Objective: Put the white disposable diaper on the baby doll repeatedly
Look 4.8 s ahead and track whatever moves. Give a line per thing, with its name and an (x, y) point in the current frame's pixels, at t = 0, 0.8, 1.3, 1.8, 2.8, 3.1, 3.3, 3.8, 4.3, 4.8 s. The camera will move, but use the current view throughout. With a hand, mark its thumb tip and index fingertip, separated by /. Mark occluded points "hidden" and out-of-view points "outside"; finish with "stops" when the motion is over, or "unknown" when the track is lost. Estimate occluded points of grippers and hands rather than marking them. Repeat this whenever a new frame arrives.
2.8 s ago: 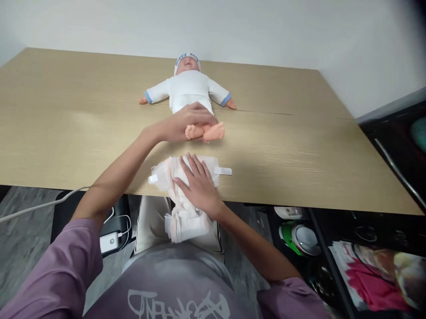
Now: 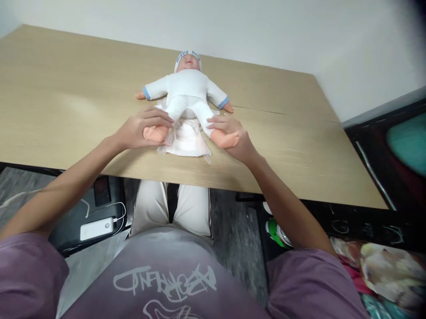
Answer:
white disposable diaper: (187, 133) (187, 133) (193, 112) (189, 101) (189, 105) (189, 106) (188, 104) (187, 101) (182, 108) (183, 108)
left hand: (169, 146)/(174, 131) (171, 160)/(172, 143) (179, 94)/(174, 100) unknown
right hand: (215, 135)/(206, 128) (200, 156)/(198, 141) (208, 105)/(206, 110) (205, 85)/(208, 96) (207, 89)/(211, 98) (199, 96)/(197, 91) (201, 106)/(196, 92) (200, 102)/(196, 90) (166, 93)/(169, 95) (167, 96)/(169, 97)

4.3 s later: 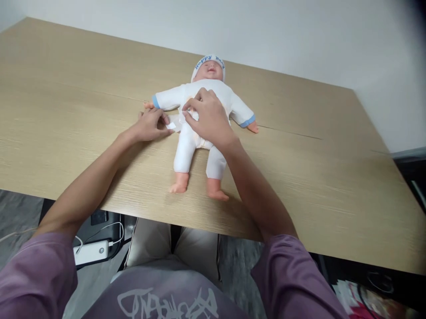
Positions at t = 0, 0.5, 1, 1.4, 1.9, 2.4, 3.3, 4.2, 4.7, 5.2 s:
right hand: (180, 110)/(183, 111) (180, 113)/(183, 112) (179, 118)/(184, 113) (180, 121)/(184, 113) (180, 120)/(183, 106) (180, 120)/(186, 85) (198, 102)/(194, 89) (210, 154)/(211, 153) (205, 148)/(205, 148) (205, 150)/(205, 148)

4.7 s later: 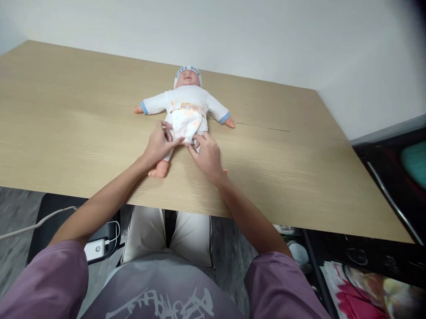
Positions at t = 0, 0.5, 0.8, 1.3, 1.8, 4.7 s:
baby doll in white outfit: (186, 104) (186, 104) (186, 104) (186, 104) (186, 104) (182, 260)
white disposable diaper: (186, 124) (187, 123) (187, 124) (186, 126) (187, 127) (203, 279)
left hand: (186, 139)/(171, 130) (183, 139)/(178, 138) (184, 140)/(177, 137) (183, 140)/(172, 131) (181, 127)/(179, 132) (101, 207)/(96, 210)
right hand: (188, 143)/(190, 143) (188, 144)/(189, 143) (186, 145)/(191, 141) (191, 139)/(197, 140) (191, 136)/(197, 143) (204, 234)/(206, 220)

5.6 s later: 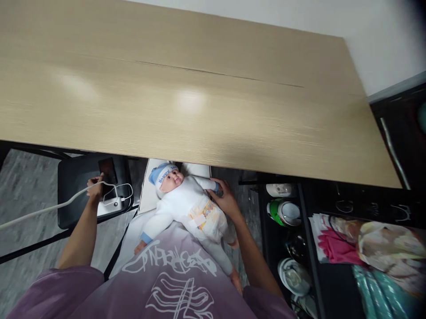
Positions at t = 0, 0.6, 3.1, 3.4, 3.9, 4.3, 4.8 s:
baby doll in white outfit: (191, 206) (193, 209) (188, 214) (186, 211) (184, 210) (183, 210) (182, 213)
white disposable diaper: (208, 221) (206, 223) (200, 170) stops
right hand: (210, 189)/(211, 180) (212, 202)/(209, 202) (205, 183)/(214, 174) unknown

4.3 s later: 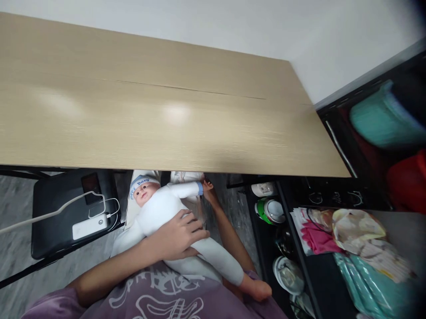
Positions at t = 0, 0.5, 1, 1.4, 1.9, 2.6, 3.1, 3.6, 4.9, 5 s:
baby doll in white outfit: (168, 218) (166, 221) (167, 233) (176, 238) (187, 198) (175, 144) (172, 106) (171, 83) (170, 74) (169, 72)
left hand: (199, 251)/(206, 235) (201, 257)/(207, 243) (138, 233)/(132, 221) (134, 240)/(129, 218) (147, 189)/(145, 171) (144, 135)/(136, 124) (148, 99)/(140, 90) (150, 78)/(141, 69) (135, 92)/(125, 74) (141, 105)/(133, 87)

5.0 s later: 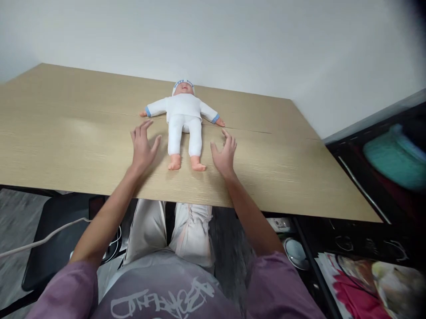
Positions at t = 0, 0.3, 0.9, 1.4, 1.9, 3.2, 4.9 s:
white disposable diaper: (192, 229) (192, 229) (197, 250) (189, 226) (180, 220) (180, 202) hidden
left hand: (157, 139)/(152, 124) (169, 253)/(169, 243) (197, 253)/(192, 239) (182, 255)/(168, 222) (178, 237)/(167, 217) (171, 163)/(194, 155) (197, 118)/(203, 106)
right hand: (214, 144)/(222, 131) (218, 230)/(217, 224) (206, 241)/(207, 235) (199, 239)/(205, 231) (191, 225)/(197, 214) (172, 196)/(175, 177) unknown

